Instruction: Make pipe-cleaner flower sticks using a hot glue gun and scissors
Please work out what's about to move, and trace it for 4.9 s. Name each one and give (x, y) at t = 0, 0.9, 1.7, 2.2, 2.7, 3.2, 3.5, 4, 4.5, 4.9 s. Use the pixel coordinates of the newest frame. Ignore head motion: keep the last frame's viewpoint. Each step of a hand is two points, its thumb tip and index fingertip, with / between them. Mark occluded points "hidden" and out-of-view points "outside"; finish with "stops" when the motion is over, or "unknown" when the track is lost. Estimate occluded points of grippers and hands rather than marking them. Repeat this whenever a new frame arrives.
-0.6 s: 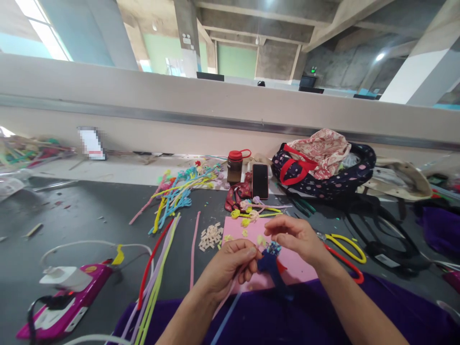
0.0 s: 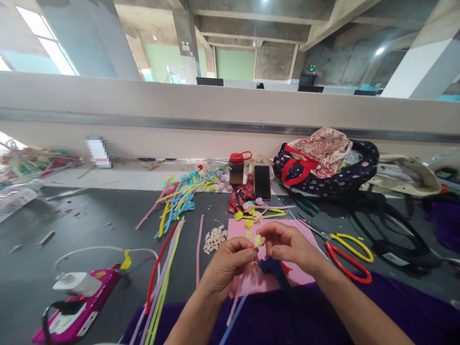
left hand: (259, 252)/(254, 254) (262, 252)/(260, 255) (265, 252)/(262, 257) (265, 253)/(262, 258) (261, 249)/(258, 254) (250, 245)/(251, 251) (257, 252)/(256, 258) (257, 251)/(256, 258) (258, 250)/(255, 258) (263, 259)/(260, 261)
right hand: (270, 254)/(260, 236) (267, 252)/(262, 237) (267, 251)/(265, 247) (269, 251)/(266, 250) (267, 258)/(260, 226) (263, 248)/(257, 242) (275, 245)/(267, 234) (280, 244)/(273, 229) (329, 253)/(323, 251) (348, 258)/(342, 242)

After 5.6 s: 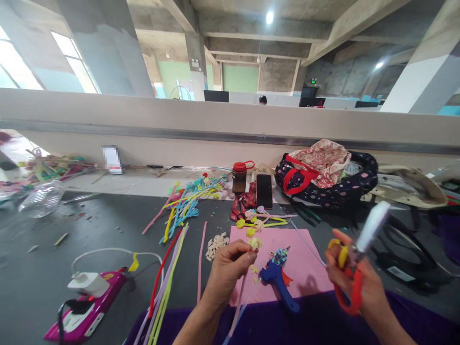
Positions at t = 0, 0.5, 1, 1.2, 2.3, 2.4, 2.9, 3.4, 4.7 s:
pink pipe-cleaner stem with yellow flower: (244, 278) (251, 269) (253, 272) stops
scissors with red and yellow handles: (354, 257) (281, 262) (283, 261) stops
right hand: (328, 264)/(336, 233) (280, 279)/(280, 248) (281, 281)/(282, 250) (280, 280)/(282, 250) (280, 280)/(282, 250) (280, 280)/(282, 251) (280, 279)/(282, 250) (282, 284)/(280, 250) (282, 283)/(283, 253)

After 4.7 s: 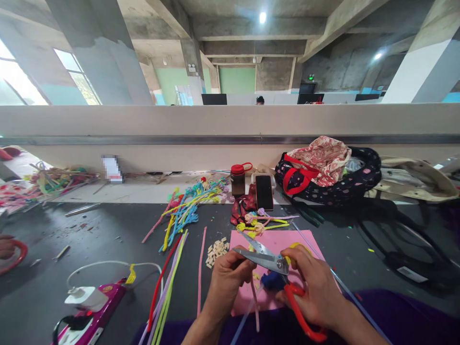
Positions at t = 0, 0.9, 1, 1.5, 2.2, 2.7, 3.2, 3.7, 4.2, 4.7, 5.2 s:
scissors with red and yellow handles: (285, 268) (286, 268) (285, 268) (285, 269) (285, 268) (285, 267) (286, 269) (298, 265) (287, 273) stops
left hand: (255, 260)/(254, 266) (254, 261)/(254, 269) (254, 261)/(254, 268) (254, 262)/(255, 269) (255, 261)/(254, 270) (256, 262)/(255, 266) (255, 260)/(255, 266) (249, 258)/(253, 263) (256, 268)/(261, 276) stops
right hand: (283, 292)/(283, 259) (284, 289)/(284, 258) (283, 289)/(284, 258) (282, 293)/(283, 259) (280, 292)/(284, 258) (281, 290)/(283, 257) (284, 291)/(282, 259) (292, 279)/(285, 253) (294, 299)/(279, 264) (286, 300)/(279, 264) (284, 295)/(280, 266)

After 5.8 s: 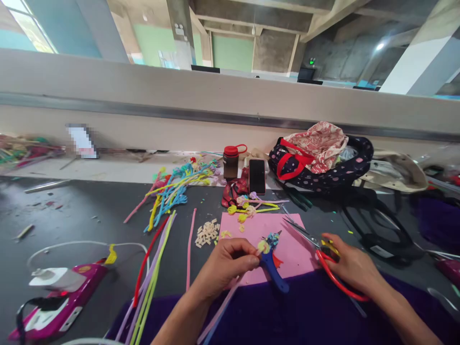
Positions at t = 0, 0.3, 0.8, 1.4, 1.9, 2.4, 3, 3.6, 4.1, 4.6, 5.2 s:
pink pipe-cleaner stem with yellow flower: (236, 285) (241, 283) (241, 281) (242, 279) (241, 279) (240, 277) (239, 278) (221, 279) (219, 262) (209, 262) (207, 256)
left hand: (261, 261)/(258, 262) (266, 264)/(261, 267) (261, 265)/(255, 270) (259, 263)/(255, 265) (260, 262)/(256, 266) (257, 257)/(256, 261) (256, 258)/(256, 270) (237, 261)/(240, 265) (232, 229)/(231, 235) (224, 222)/(222, 229) (220, 220)/(220, 229)
right hand: (323, 254)/(323, 237) (327, 254)/(324, 240) (270, 289)/(256, 247) (274, 247)/(255, 242) (268, 248)/(253, 241) (287, 232)/(257, 226) (265, 267)/(255, 238) (273, 241)/(265, 219) (263, 233)/(260, 235) (254, 227)/(249, 228) (255, 224)/(252, 225)

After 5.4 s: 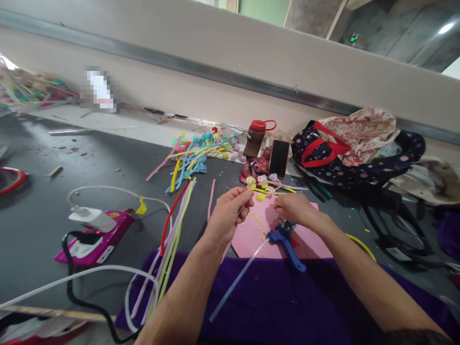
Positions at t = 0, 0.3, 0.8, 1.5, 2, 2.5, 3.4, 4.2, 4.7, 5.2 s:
pink pipe-cleaner stem with yellow flower: (236, 223) (235, 223) (236, 223) (254, 228) (253, 230) stops
left hand: (254, 191)/(249, 200) (254, 191)/(249, 200) (256, 193)/(252, 201) (271, 206)/(267, 211) (270, 206)/(267, 211) (269, 204)/(267, 212) (270, 205)/(268, 214) (271, 205)/(268, 213) stops
right hand: (278, 207)/(278, 211) (266, 214)/(263, 216) (261, 227)/(261, 227) (276, 214)/(274, 215) (271, 210)/(269, 208) (270, 208)/(271, 214) (274, 209)/(270, 211) (272, 208)/(273, 213) stops

